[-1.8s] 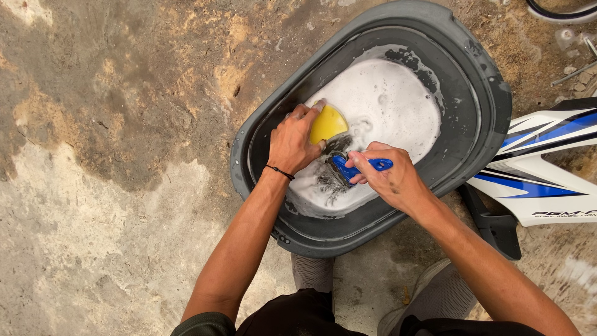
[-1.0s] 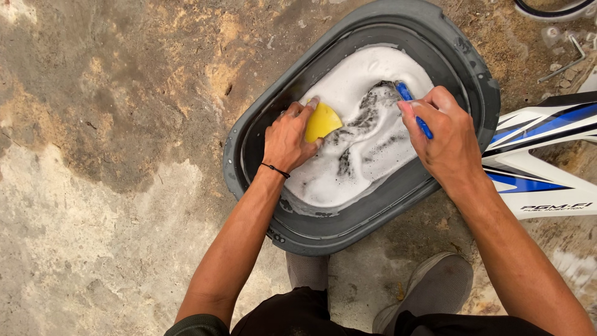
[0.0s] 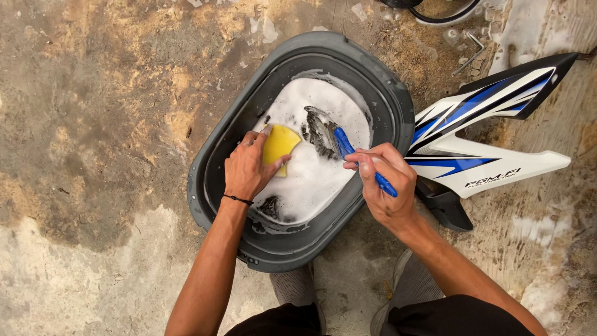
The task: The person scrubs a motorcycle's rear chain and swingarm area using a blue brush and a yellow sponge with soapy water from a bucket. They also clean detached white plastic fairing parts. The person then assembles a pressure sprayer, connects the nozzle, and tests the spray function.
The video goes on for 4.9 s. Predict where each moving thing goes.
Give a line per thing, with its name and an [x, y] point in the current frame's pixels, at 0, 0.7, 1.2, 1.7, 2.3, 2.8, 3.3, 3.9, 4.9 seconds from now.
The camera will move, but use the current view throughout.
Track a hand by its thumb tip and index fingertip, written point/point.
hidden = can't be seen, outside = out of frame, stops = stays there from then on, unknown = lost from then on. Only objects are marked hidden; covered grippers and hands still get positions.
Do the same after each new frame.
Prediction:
blue-handled paint brush: [345, 147] [449, 163] outside outside outside outside outside hidden outside
left hand: [289, 159]/[269, 127] [353, 111]/[363, 94] outside outside outside outside outside outside unknown
right hand: [358, 160]/[348, 161] [509, 168]/[455, 170] outside outside outside outside outside outside outside

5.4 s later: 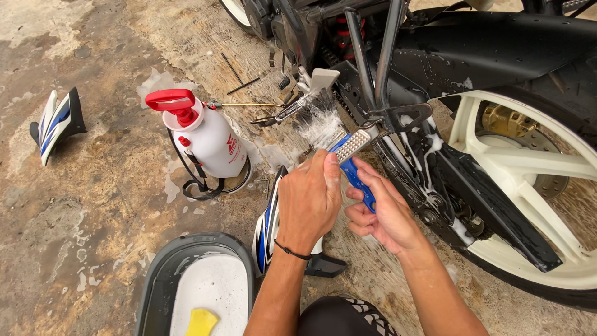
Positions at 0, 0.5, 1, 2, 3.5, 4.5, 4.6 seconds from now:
blue-handled paint brush: [341, 159] [301, 139] [310, 127] [348, 118] [332, 105] [325, 94] [323, 96]
silver folding passenger footpeg: [353, 146] [359, 149] [358, 141] hidden [400, 102] stops
left hand: [333, 157]/[329, 169] [337, 163]/[333, 173] [359, 160]/[347, 169] [431, 123]/[405, 143] [320, 126]/[309, 131] [309, 127]/[305, 120] [307, 127]/[303, 123]
right hand: [362, 176]/[349, 165] [341, 149]/[317, 144] [358, 141]/[322, 135] [443, 117]/[370, 126] [333, 116]/[335, 106] [329, 104]/[329, 103] [329, 108]/[332, 104]

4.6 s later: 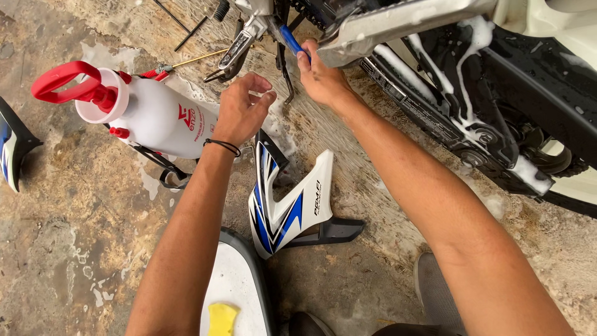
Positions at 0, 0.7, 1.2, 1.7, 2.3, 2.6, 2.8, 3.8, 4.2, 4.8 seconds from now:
blue-handled paint brush: [289, 39] [308, 60] [302, 61] [305, 66] [308, 72] [281, 61] [278, 47] [301, 44] [295, 42] [293, 45]
left hand: [273, 94]/[267, 90] [279, 89]/[277, 92] [285, 84]/[284, 77] [282, 86]/[281, 89] [280, 87]/[279, 88] [279, 86]/[278, 87] [276, 86]/[276, 86] [271, 86]/[274, 84] [275, 86]/[276, 84] [280, 84]/[278, 71]
right hand: [301, 55]/[305, 48] [310, 63]/[308, 64] [298, 59]/[298, 48] [298, 64]/[300, 53] [299, 67]/[302, 82] [291, 66]/[289, 76] [291, 53]/[287, 59] [303, 47]/[303, 56] [298, 51]/[302, 62] [298, 59]/[302, 50]

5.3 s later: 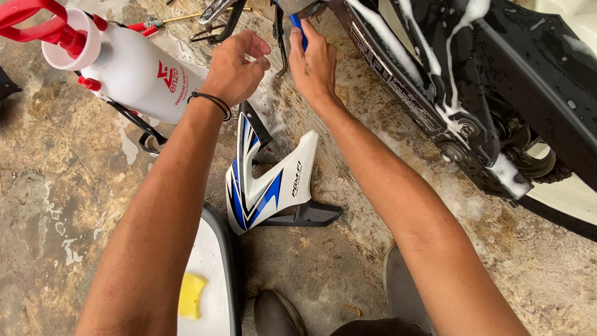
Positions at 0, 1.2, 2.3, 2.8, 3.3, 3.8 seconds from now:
blue-handled paint brush: [297, 23] [153, 258] [193, 321] [177, 270] [168, 334] [165, 290]
yellow sponge: [191, 295] [191, 295] [191, 295] [174, 301] [196, 300] [168, 284]
left hand: [264, 66]/[264, 57] [118, 269]/[125, 259] [159, 312]/[166, 301] [165, 311]/[168, 299] [166, 308]/[170, 300] [149, 288]/[153, 279]
right hand: [296, 38]/[294, 40] [180, 264]/[174, 246] [193, 314]/[204, 301] [201, 264]/[201, 267] outside/[181, 335] [167, 295]/[176, 290]

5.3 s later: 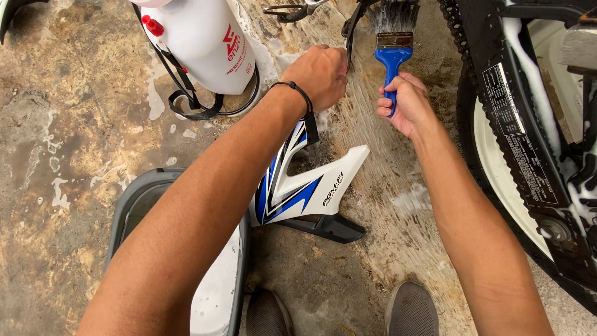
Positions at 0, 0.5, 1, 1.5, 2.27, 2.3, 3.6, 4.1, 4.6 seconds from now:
blue-handled paint brush: [394, 56] [405, 17] [384, 39] [391, 29] [377, 43] [377, 43] [339, 100] [247, 234] [225, 282]
yellow sponge: hidden hidden [175, 227] [175, 227] [175, 227] [175, 227] [175, 227] [175, 227] [196, 244]
left hand: [338, 81]/[338, 75] [331, 82]/[333, 78] [332, 88]/[335, 87] [333, 91]/[334, 89] [327, 93]/[331, 91] [326, 93]/[331, 91] [255, 123]/[260, 117] [119, 267]/[123, 260] [185, 261]/[154, 237]
right hand: [386, 85]/[389, 80] [405, 38]/[417, 20] [385, 59]/[389, 50] [390, 54]/[397, 37] [379, 62]/[374, 57] [379, 62]/[374, 56] [338, 128]/[337, 111] [218, 254]/[221, 243] [178, 286]/[179, 276]

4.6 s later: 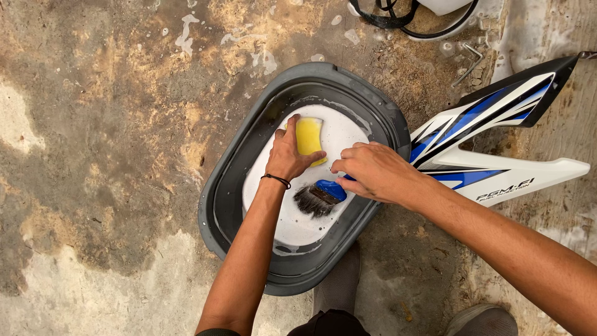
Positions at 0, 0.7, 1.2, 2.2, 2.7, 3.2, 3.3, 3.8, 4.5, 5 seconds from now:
yellow sponge: [309, 139] [307, 140] [319, 162] outside outside outside outside outside outside outside
left hand: [323, 156]/[298, 114] [317, 149]/[304, 113] [314, 170]/[319, 141] [580, 71]/[588, 55] outside outside outside outside outside outside
right hand: [339, 183]/[337, 172] [320, 158]/[322, 119] [312, 169]/[320, 152] outside outside outside outside outside outside outside

